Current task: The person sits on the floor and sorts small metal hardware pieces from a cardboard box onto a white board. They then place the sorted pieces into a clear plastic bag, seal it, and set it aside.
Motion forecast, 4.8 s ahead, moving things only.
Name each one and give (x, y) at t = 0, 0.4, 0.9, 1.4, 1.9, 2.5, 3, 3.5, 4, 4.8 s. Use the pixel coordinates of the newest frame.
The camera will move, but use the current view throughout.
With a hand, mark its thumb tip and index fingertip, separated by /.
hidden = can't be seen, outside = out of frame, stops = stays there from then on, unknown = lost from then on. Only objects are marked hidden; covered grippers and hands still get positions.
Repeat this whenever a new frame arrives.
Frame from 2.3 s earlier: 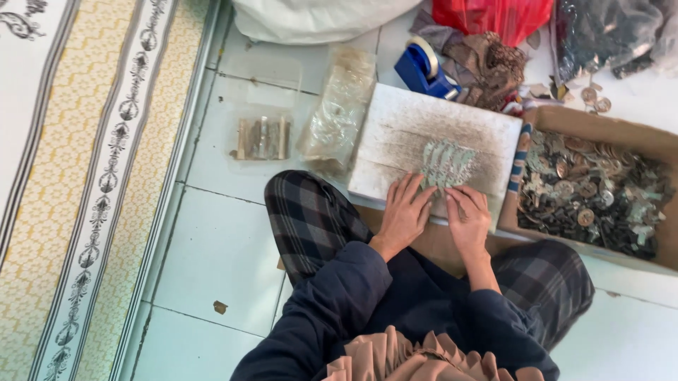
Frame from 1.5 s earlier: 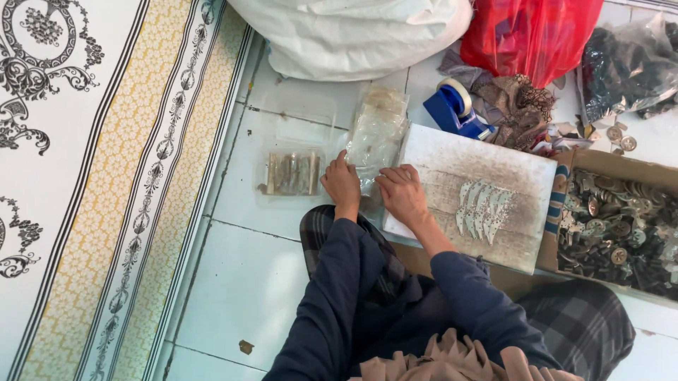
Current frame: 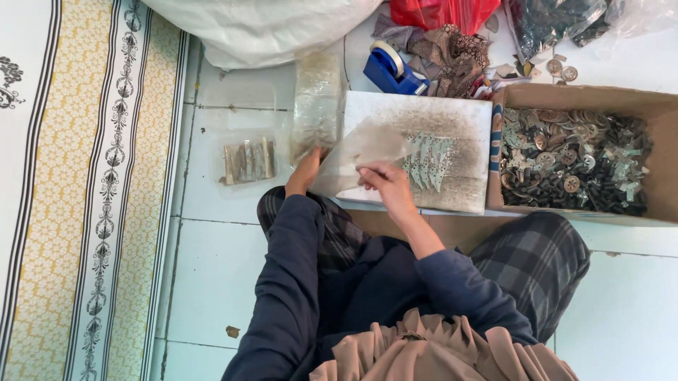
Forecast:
clear plastic bag: (358, 159) (401, 163) (384, 179) (384, 183) (387, 177) (365, 177) (367, 178) (357, 173) stops
left hand: (319, 146)/(320, 155) (287, 165)/(318, 151) (344, 200)/(344, 201) (343, 195)/(342, 198) (337, 174)/(335, 175) (423, 193)/(416, 180) (410, 188)/(408, 172) (397, 182)/(397, 167) (402, 180)/(401, 165) (395, 179)/(396, 164)
right hand: (360, 171)/(357, 170) (398, 180)/(396, 176) (441, 179)/(457, 164) (437, 188)/(441, 179) (443, 190)/(443, 188) (418, 203)/(422, 204) (430, 197)/(431, 198) (440, 187)/(450, 168) (435, 171)/(444, 162) (445, 157)/(453, 137)

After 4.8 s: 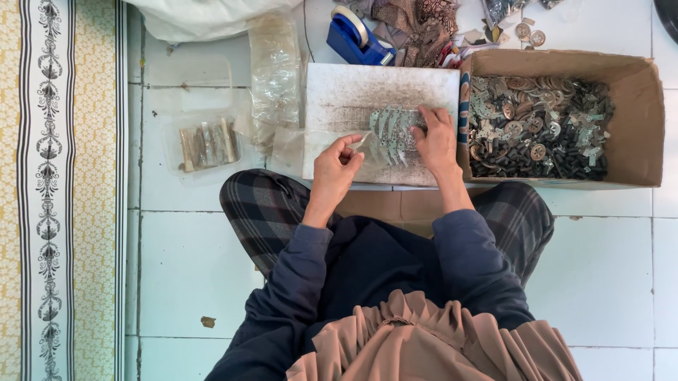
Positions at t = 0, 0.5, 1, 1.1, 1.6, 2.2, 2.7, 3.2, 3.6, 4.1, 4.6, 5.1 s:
clear plastic bag: (318, 150) (354, 141) (358, 138) (358, 138) (360, 140) (363, 142) (357, 138) (349, 143) (357, 138) (361, 137) (368, 124) (363, 137)
curved silver metal piece: hidden hidden hidden hidden hidden hidden hidden (398, 116) (403, 114) (379, 113) hidden hidden
left hand: (359, 155)/(359, 139) (353, 146)/(354, 123) (363, 147)/(360, 120) (356, 146)/(353, 119) (351, 148)/(343, 115) (351, 140)/(338, 104) (336, 126)/(315, 84) (347, 127)/(337, 83) (351, 130)/(343, 85) (362, 121)/(354, 69) (353, 118)/(346, 68) (348, 125)/(345, 78)
right hand: (413, 129)/(420, 108) (411, 133)/(426, 117) (385, 126)/(394, 109) (398, 111)/(401, 100) (403, 126)/(411, 109) (399, 97)/(397, 88) (397, 122)/(400, 110) (397, 128)/(404, 120) (411, 128)/(414, 124) (387, 93)/(374, 91) (391, 109)/(390, 101) (391, 125)/(391, 117)

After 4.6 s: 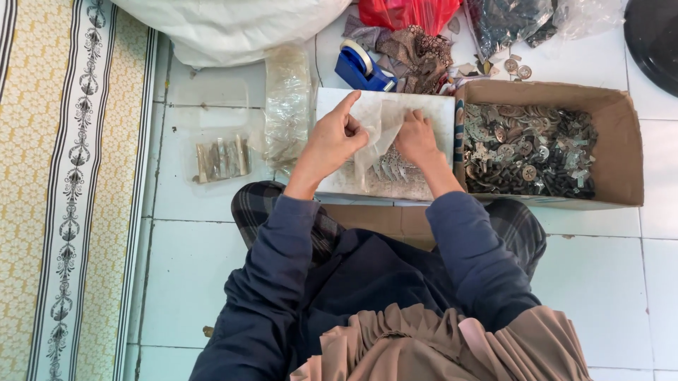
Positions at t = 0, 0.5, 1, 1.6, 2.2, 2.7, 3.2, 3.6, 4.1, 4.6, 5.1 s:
clear plastic bag: (376, 140) (370, 151) (362, 151) (371, 147) (368, 133) (364, 142) (378, 140) (379, 125) (378, 130) (381, 134) (381, 135)
curved silver metal piece: hidden hidden hidden hidden hidden (387, 148) (387, 115) hidden hidden hidden hidden
left hand: (362, 134)/(357, 91) (358, 140)/(356, 100) (357, 144)/(357, 111) (372, 127)/(366, 92) (359, 128)/(358, 85) (359, 132)/(359, 84) (375, 131)/(374, 83) (369, 119)/(361, 67) (368, 123)/(362, 75) (373, 129)/(372, 79) (377, 133)/(375, 80)
right hand: (394, 131)/(394, 124) (394, 145)/(394, 138) (403, 151)/(403, 141) (381, 117)/(379, 98) (381, 136)/(382, 136) (389, 147)/(387, 141) (398, 118)/(392, 89) (393, 149)/(391, 139) (378, 178)/(387, 159) (397, 143)/(400, 137) (411, 109)/(411, 102)

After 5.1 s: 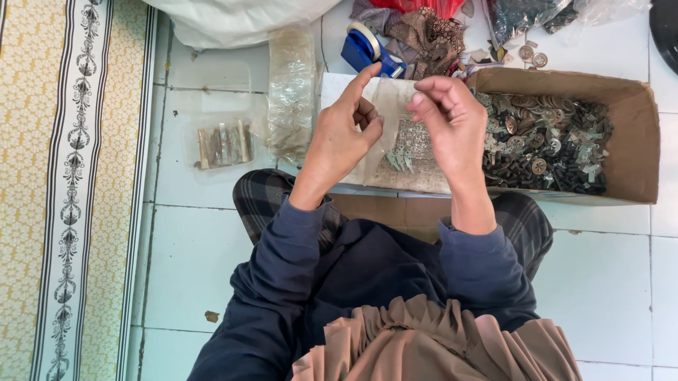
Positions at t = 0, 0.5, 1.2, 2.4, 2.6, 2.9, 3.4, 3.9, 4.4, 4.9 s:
clear plastic bag: (383, 122) (368, 126) (381, 126) (383, 123) (389, 127) (390, 120) (383, 125) (385, 125) (375, 128) (379, 129)
curved silver metal piece: hidden (395, 154) (416, 120) hidden hidden hidden hidden hidden hidden hidden
curved silver metal piece: hidden hidden (402, 156) (402, 150) (419, 116) (383, 120) hidden hidden hidden hidden
curved silver metal piece: hidden hidden (409, 163) (409, 163) (409, 163) (409, 163) (407, 160) (411, 148) hidden hidden
left hand: (379, 120)/(378, 63) (362, 117)/(362, 72) (369, 124)/(372, 75) (368, 119)/(368, 71) (364, 125)/(366, 81) (373, 117)/(372, 66) (363, 115)/(361, 74) (363, 120)/(364, 76) (365, 111)/(364, 68) (338, 101)/(335, 79)
right hand: (415, 95)/(416, 87) (394, 165)/(391, 141) (429, 111)/(432, 104) (399, 152)/(400, 148) (422, 114)/(427, 110) (419, 95)/(420, 91) (401, 161)/(408, 149) (408, 147)/(410, 145) (386, 125)/(384, 108) (371, 127)/(392, 128)

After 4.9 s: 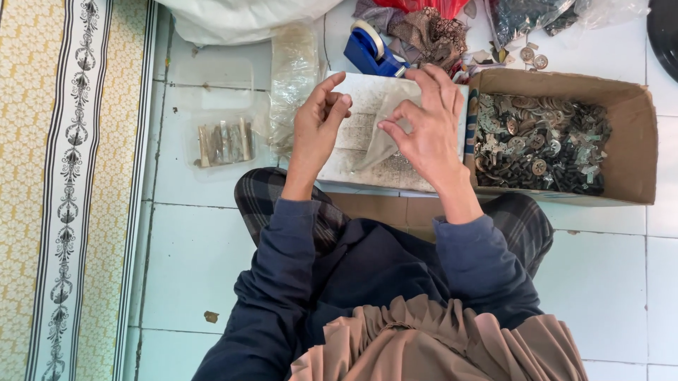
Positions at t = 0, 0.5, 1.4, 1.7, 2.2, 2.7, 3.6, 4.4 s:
clear plastic bag: (387, 127) (388, 123) (429, 134) (432, 129) (418, 120) (423, 127) (418, 145) (397, 169)
left hand: (346, 98)/(343, 75) (349, 150)/(340, 130) (387, 172)/(374, 170) (403, 188)/(386, 182) (384, 165)/(386, 170) (374, 163)/(368, 168) (372, 137)/(365, 132) (395, 119)/(394, 114)
right hand: (378, 125)/(400, 126) (394, 99)/(407, 98) (475, 80)/(473, 82) (464, 64)/(462, 47) (443, 51)/(435, 38) (475, 55)/(474, 42) (490, 145)/(488, 134) (414, 229)/(414, 216)

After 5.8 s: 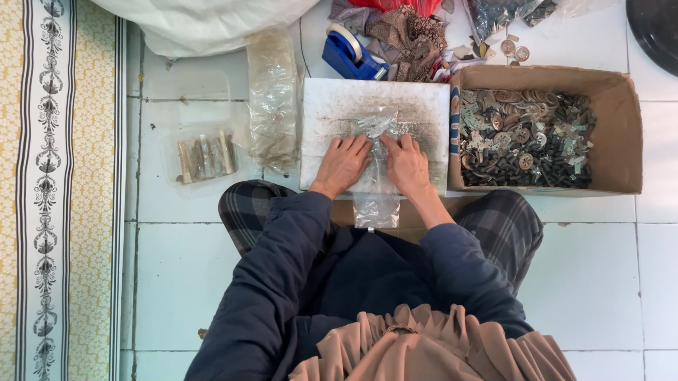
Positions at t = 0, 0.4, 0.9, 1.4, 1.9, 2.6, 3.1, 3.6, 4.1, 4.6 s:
clear plastic bag: (376, 167) (376, 168) (377, 168) (377, 166) (374, 149) (375, 145) stops
left hand: (372, 157)/(371, 142) (372, 158)/(372, 141) (354, 189)/(370, 173) (365, 206)/(370, 201) (356, 177)/(344, 156) (389, 185)/(385, 157) (389, 183)/(390, 157) (386, 184)/(384, 154) (383, 183)/(382, 154) (369, 175)/(363, 169)
right hand: (391, 154)/(383, 140) (387, 155)/(379, 139) (410, 183)/(390, 175) (396, 195)/(389, 188) (398, 172)/(408, 160) (399, 161)/(394, 154) (401, 159)/(392, 148) (400, 163)/(391, 149) (395, 164)/(381, 146) (387, 180)/(391, 161)

